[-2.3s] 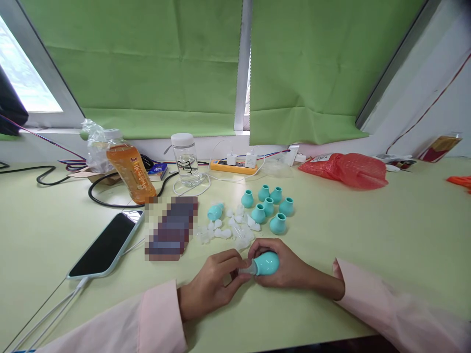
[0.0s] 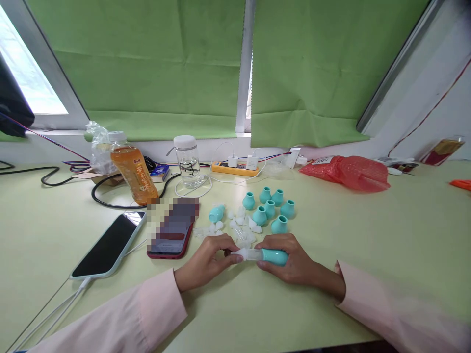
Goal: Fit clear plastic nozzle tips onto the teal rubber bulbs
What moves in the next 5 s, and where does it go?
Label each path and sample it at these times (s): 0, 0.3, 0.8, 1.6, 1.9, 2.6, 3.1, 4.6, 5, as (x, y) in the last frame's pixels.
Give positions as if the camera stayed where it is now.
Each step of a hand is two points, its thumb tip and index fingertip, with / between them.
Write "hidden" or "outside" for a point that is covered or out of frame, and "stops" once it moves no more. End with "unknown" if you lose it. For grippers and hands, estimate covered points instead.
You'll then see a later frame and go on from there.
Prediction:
teal rubber bulb: (274, 257) (274, 259) (273, 262) (271, 264) (272, 266) (298, 225) (320, 192) (301, 203) (301, 203)
clear plastic tube: (256, 255) (255, 257) (254, 261) (254, 262) (255, 265) (282, 221) (308, 185) (306, 192) (306, 192)
translucent white nozzle tip: (244, 254) (243, 257) (243, 261) (242, 261) (243, 264) (271, 219) (301, 179) (309, 185) (309, 185)
left hand: (243, 258)/(242, 260) (245, 261)/(248, 263) (244, 268)/(245, 271) (243, 268)/(247, 265) (241, 273)/(248, 269) (230, 247)/(242, 235) (238, 256)/(249, 243) (236, 254)/(245, 255) (235, 263)/(251, 262)
right hand: (259, 264)/(253, 255) (257, 269)/(253, 258) (255, 271)/(251, 264) (256, 274)/(245, 258) (257, 276)/(244, 261) (282, 228)/(275, 219) (307, 187)/(309, 182) (260, 257)/(252, 244) (264, 246)/(260, 244)

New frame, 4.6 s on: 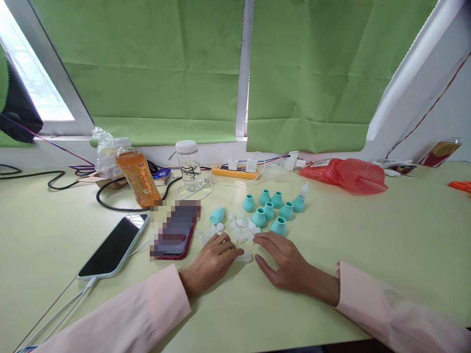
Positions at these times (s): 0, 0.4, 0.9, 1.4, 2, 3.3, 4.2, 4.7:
left hand: (236, 255)/(244, 256) (235, 263)/(250, 262) (244, 265)/(248, 248) (239, 264)/(244, 256) (243, 265)/(248, 268) (242, 262)/(248, 259) (243, 264)/(246, 265) (241, 266)/(243, 264)
right hand: (259, 258)/(251, 244) (263, 247)/(259, 245) (263, 245)/(266, 253) (260, 246)/(256, 247) (252, 262)/(246, 260) (253, 261)/(244, 262) (250, 263)/(247, 258) (254, 259)/(249, 242)

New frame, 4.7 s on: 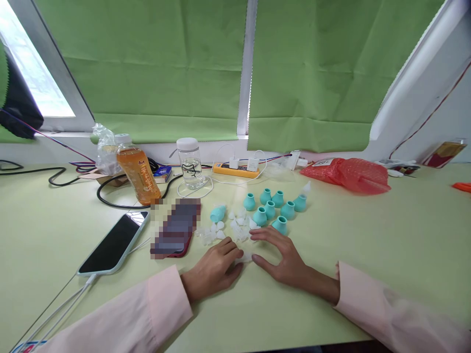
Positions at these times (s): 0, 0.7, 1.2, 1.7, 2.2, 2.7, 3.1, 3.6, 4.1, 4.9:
teal rubber bulb: (280, 226) (280, 226) (280, 226) (279, 225) (264, 240) (266, 253) (267, 257) (266, 260) (267, 266) (241, 257)
clear plastic tube: (245, 258) (244, 255) (240, 252) (236, 249) (240, 247) (243, 253) (246, 254) (248, 259) (250, 269) (233, 258)
left hand: (241, 265)/(244, 263) (240, 262)/(243, 257) (239, 258)/(244, 250) (237, 253)/(237, 245) (241, 254)/(241, 242) (243, 260)/(247, 247) (244, 261)/(249, 249) (243, 267)/(255, 254) (242, 273)/(254, 265) (239, 262)/(241, 253)
right hand: (255, 258)/(250, 241) (257, 245)/(252, 236) (260, 241)/(253, 232) (276, 226)/(285, 219) (267, 248)/(263, 237) (268, 259)/(257, 248) (266, 258)/(258, 254) (265, 261)/(258, 261) (269, 274)/(267, 275) (263, 244)/(257, 234)

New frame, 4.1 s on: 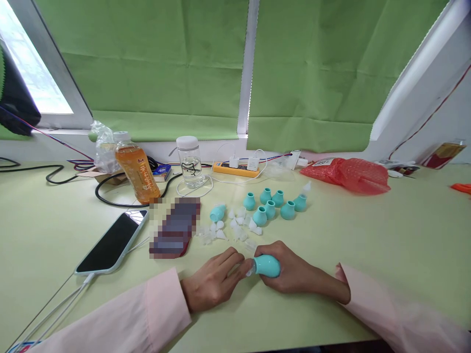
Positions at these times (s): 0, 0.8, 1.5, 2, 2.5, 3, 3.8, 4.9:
teal rubber bulb: (267, 266) (242, 257) (238, 260) (232, 268) (232, 269) (231, 269) (231, 274) (288, 233)
clear plastic tube: (250, 269) (233, 258) (246, 255) (246, 260) (246, 260) (244, 260) (243, 263) (291, 219)
translucent white nozzle tip: (258, 230) (258, 230) (259, 233) (260, 237) (258, 254) (256, 254) (254, 258) (293, 211)
left hand: (241, 273)/(254, 265) (239, 262)/(241, 253) (243, 264)/(252, 253) (248, 267)/(247, 262) (248, 268)/(246, 265) (246, 267)/(244, 266) (247, 270)/(247, 265) (232, 248)/(241, 239)
right hand: (269, 274)/(267, 275) (263, 244)/(257, 234) (263, 237)/(262, 236) (261, 244)/(257, 236) (260, 261)/(259, 248) (258, 261)/(255, 249) (256, 268)/(259, 263) (291, 201)/(299, 210)

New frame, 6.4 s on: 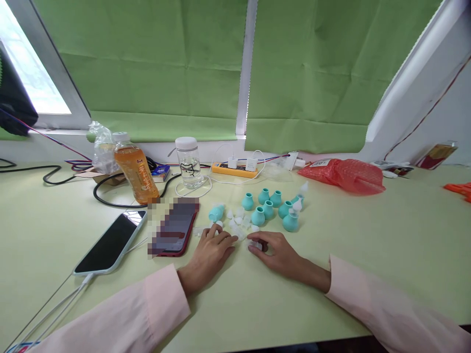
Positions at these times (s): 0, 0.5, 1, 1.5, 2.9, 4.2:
clear plastic tube: (255, 244) (252, 244) (247, 240) (245, 248) (248, 253) (241, 249)
left hand: (232, 247)/(238, 241) (232, 242)/(233, 241) (236, 246)/(239, 244) (239, 251)/(242, 247) (236, 254)/(247, 245) (243, 246)/(245, 245)
right hand: (251, 248)/(247, 241) (251, 251)/(250, 239) (249, 246)/(248, 243) (247, 243)/(243, 256) (250, 243)/(248, 260) (258, 225)/(259, 204)

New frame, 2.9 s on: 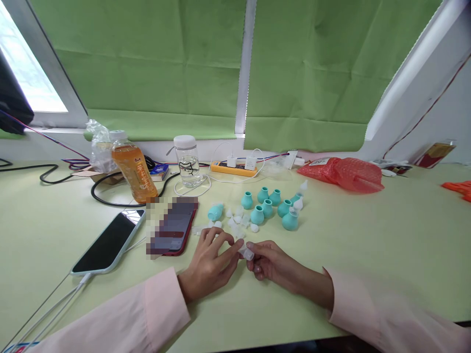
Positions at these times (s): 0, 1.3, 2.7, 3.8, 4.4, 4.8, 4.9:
teal rubber bulb: (257, 216) (257, 215) (260, 251) (253, 254) (231, 256) (230, 262) (229, 262)
clear plastic tube: (247, 252) (239, 248) (240, 245) (234, 249) (239, 247) (243, 252) (243, 253)
translucent white nozzle tip: (254, 227) (254, 227) (254, 227) (254, 227) (261, 223) (254, 243) (254, 246)
left hand: (235, 253)/(246, 244) (242, 244)/(243, 244) (241, 247)/(243, 245) (243, 255)/(243, 248) (241, 256)/(245, 239) (245, 261)/(249, 251) (243, 261)/(248, 254)
right hand: (248, 242)/(247, 259) (257, 224)/(258, 203) (256, 254)/(250, 246) (251, 259)/(246, 235) (259, 227)/(255, 220) (256, 249)/(254, 238) (256, 252)/(253, 240)

